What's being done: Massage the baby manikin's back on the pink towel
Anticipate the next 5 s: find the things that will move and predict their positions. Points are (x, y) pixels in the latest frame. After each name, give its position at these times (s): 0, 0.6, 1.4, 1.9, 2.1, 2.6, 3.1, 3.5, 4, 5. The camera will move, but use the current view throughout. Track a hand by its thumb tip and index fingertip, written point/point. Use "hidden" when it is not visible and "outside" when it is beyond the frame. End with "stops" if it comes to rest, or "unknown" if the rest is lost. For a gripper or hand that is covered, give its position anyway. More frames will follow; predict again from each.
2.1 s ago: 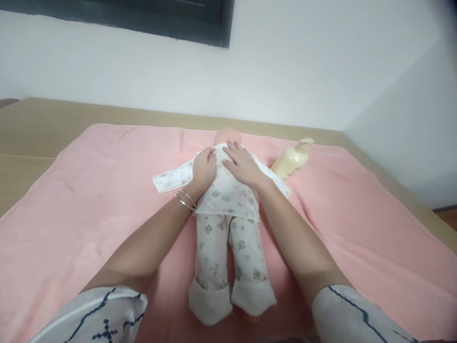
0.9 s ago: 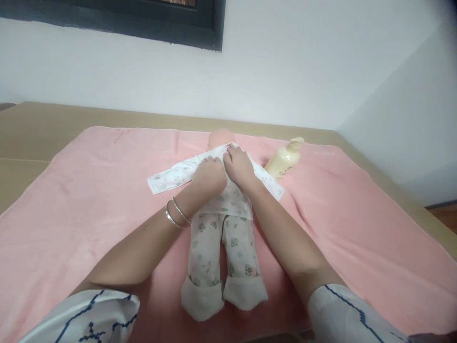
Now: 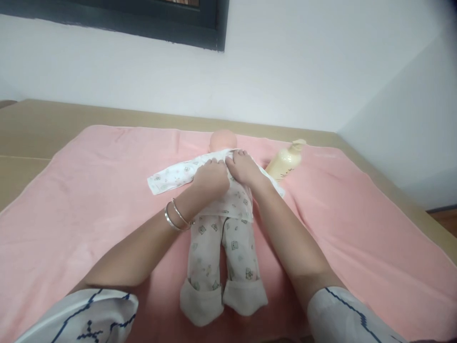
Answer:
left hand: (222, 172)/(223, 173) (218, 157)/(219, 159) (219, 156)/(218, 159) (221, 166)/(223, 174) (218, 159)/(219, 165) (217, 157)/(217, 156) (217, 173)/(218, 174) (216, 156)/(217, 159) (212, 176)/(215, 180) (222, 166)/(215, 177)

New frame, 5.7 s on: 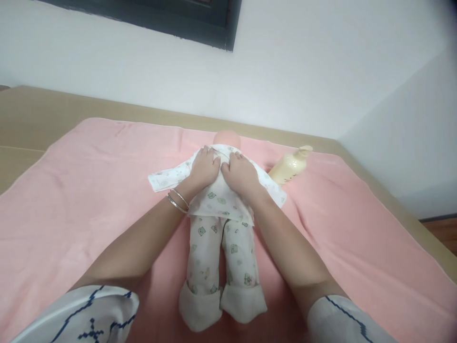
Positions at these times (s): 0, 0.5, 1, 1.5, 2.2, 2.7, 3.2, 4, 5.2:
left hand: (217, 157)/(213, 150) (218, 157)/(213, 149) (218, 157)/(216, 154) (221, 171)/(222, 171) (220, 162)/(216, 171) (217, 162)/(220, 168) (219, 170)/(217, 178) (223, 163)/(221, 166) (221, 158)/(218, 158)
right hand: (226, 163)/(230, 158) (226, 161)/(232, 151) (226, 161)/(232, 150) (228, 159)/(232, 152) (230, 159)/(233, 162) (230, 162)/(234, 173) (230, 164)/(233, 165) (228, 161)/(231, 165) (228, 157)/(236, 158)

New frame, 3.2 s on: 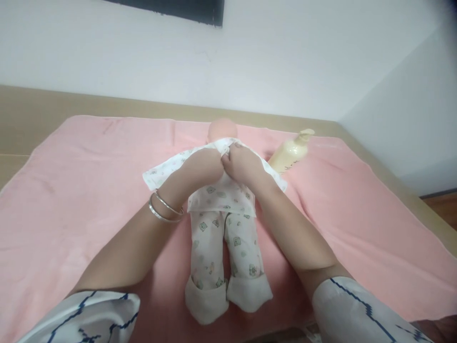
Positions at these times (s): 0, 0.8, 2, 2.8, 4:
left hand: (216, 163)/(215, 171) (220, 155)/(218, 158) (217, 149)/(214, 150) (215, 149)/(213, 147) (210, 147)/(214, 148)
right hand: (227, 155)/(231, 156) (225, 153)/(229, 156) (224, 148)/(233, 149) (232, 146)/(230, 140) (219, 150)/(216, 146)

